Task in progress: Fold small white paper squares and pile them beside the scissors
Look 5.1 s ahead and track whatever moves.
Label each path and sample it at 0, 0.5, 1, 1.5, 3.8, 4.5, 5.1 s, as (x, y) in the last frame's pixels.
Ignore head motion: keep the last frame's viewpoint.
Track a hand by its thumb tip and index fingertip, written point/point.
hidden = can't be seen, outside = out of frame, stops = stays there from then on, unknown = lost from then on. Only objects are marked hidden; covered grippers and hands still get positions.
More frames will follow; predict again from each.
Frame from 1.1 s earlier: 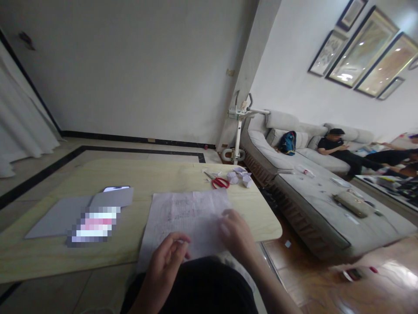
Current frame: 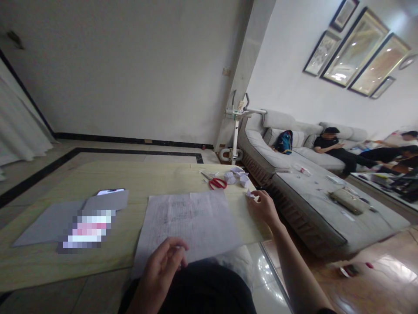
white paper square: (46, 224) (46, 224) (46, 224) (56, 219) (185, 224) (187, 242) (188, 241)
left hand: (185, 247)/(188, 252) (163, 238)/(174, 234) (71, 224)/(86, 213) (51, 230)/(39, 219) (175, 235)/(175, 218) (180, 235)/(172, 249) (180, 234)/(179, 234)
right hand: (250, 197)/(250, 195) (246, 191)/(247, 187) (164, 197)/(158, 193) (193, 202)/(190, 201) (184, 230)/(181, 233) (194, 234)/(202, 246) (199, 234)/(195, 235)

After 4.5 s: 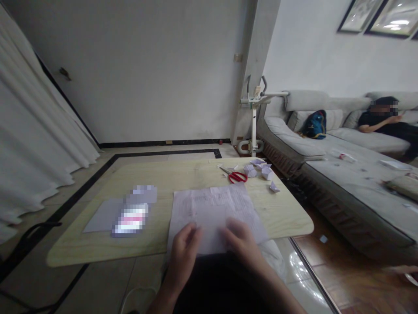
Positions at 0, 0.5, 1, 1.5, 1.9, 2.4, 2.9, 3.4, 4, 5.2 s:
white paper square: (212, 234) (213, 233) (211, 236) (215, 240) (219, 246) (218, 249) (218, 250) (217, 252) (217, 254) (214, 252)
left hand: (205, 227)/(199, 240) (205, 227)/(204, 227) (203, 229)/(203, 219) (212, 237)/(210, 221) (211, 237)/(214, 241) (212, 239)/(215, 246) (214, 240)/(215, 247) (211, 238)/(213, 250) (212, 238)/(212, 254) (212, 234)/(204, 254)
right hand: (218, 227)/(227, 238) (222, 227)/(219, 228) (228, 237)/(216, 231) (219, 234)/(219, 239) (222, 234)/(223, 244) (223, 237)/(226, 246) (222, 237)/(225, 248) (222, 237)/(227, 250) (226, 235)/(235, 254) (221, 232)/(229, 251)

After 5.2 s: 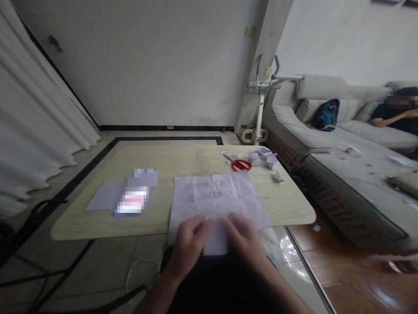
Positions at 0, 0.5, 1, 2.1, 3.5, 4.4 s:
white paper square: (216, 236) (214, 238) (212, 238) (212, 233) (207, 226) (217, 218)
left hand: (213, 219)/(205, 237) (211, 220)/(201, 237) (208, 219)/(199, 237) (209, 215)/(198, 233) (206, 213)/(204, 228) (216, 219)/(213, 232)
right hand: (223, 217)/(230, 235) (222, 221)/(232, 238) (220, 225)/(228, 241) (219, 224)/(228, 241) (215, 228)/(220, 242) (227, 221)/(232, 233)

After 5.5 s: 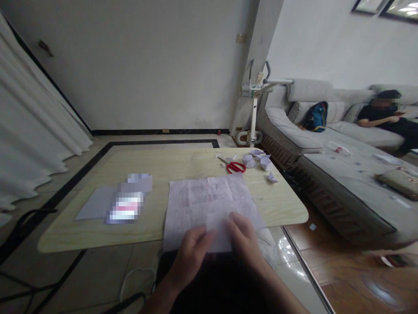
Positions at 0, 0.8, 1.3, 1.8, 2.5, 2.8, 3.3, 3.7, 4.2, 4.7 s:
white paper square: (219, 234) (211, 227) (211, 225) (212, 220) (215, 222) (211, 218) (219, 223) (218, 226) (218, 228) (218, 230)
left hand: (216, 229)/(215, 242) (203, 217)/(202, 222) (205, 220)/(201, 234) (207, 220)/(208, 233) (213, 222)/(217, 230) (210, 220)/(213, 227) (220, 230)/(219, 229) (210, 224)/(211, 230) (210, 226)/(210, 234) (210, 226)/(211, 236)
right hand: (224, 219)/(234, 234) (219, 219)/(220, 232) (219, 220)/(226, 233) (218, 224)/(225, 231) (219, 231)/(215, 219) (220, 232)/(214, 214) (217, 222)/(221, 226) (214, 228)/(219, 229) (216, 226)/(219, 233) (217, 228)/(218, 237)

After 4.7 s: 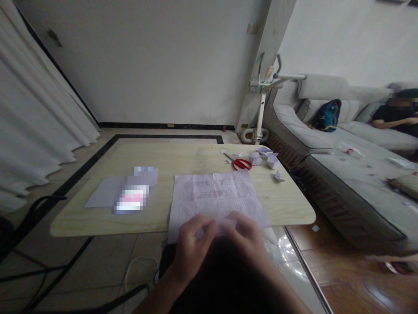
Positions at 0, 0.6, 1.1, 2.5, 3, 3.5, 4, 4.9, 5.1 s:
left hand: (215, 221)/(216, 231) (215, 222)/(216, 233) (215, 222)/(218, 229) (217, 225)/(222, 231) (221, 227)/(223, 233) (210, 223)/(211, 232) (213, 230)/(209, 246) (212, 226)/(210, 242) (212, 224)/(208, 241)
right hand: (222, 224)/(223, 232) (224, 225)/(225, 236) (225, 224)/(225, 235) (224, 225)/(223, 225) (229, 220)/(230, 230) (232, 221)/(230, 228) (231, 232)/(222, 234) (228, 234)/(216, 233) (229, 233)/(218, 233)

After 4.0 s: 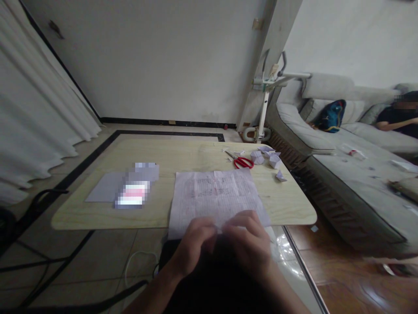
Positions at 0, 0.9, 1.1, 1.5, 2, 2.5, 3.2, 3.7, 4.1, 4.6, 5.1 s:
white paper square: (219, 230) (217, 229) (218, 230) (228, 223) (225, 227) (226, 227) (224, 227) (228, 228) (226, 231) (228, 232) (224, 233)
left hand: (213, 227)/(209, 244) (212, 223)/(209, 239) (212, 222)/(208, 238) (221, 226)/(225, 222) (221, 222)/(223, 227) (220, 222)/(222, 228) (217, 219)/(221, 226) (220, 222)/(221, 227) (216, 223)/(217, 231) (220, 224)/(221, 230) (215, 221)/(217, 230)
right hand: (232, 230)/(222, 232) (228, 232)/(216, 231) (230, 231)/(218, 231) (239, 220)/(235, 227) (235, 220)/(233, 229) (233, 219)/(233, 228) (232, 218)/(231, 229) (237, 218)/(234, 227) (230, 219)/(229, 230) (232, 220)/(233, 229) (229, 222)/(227, 232)

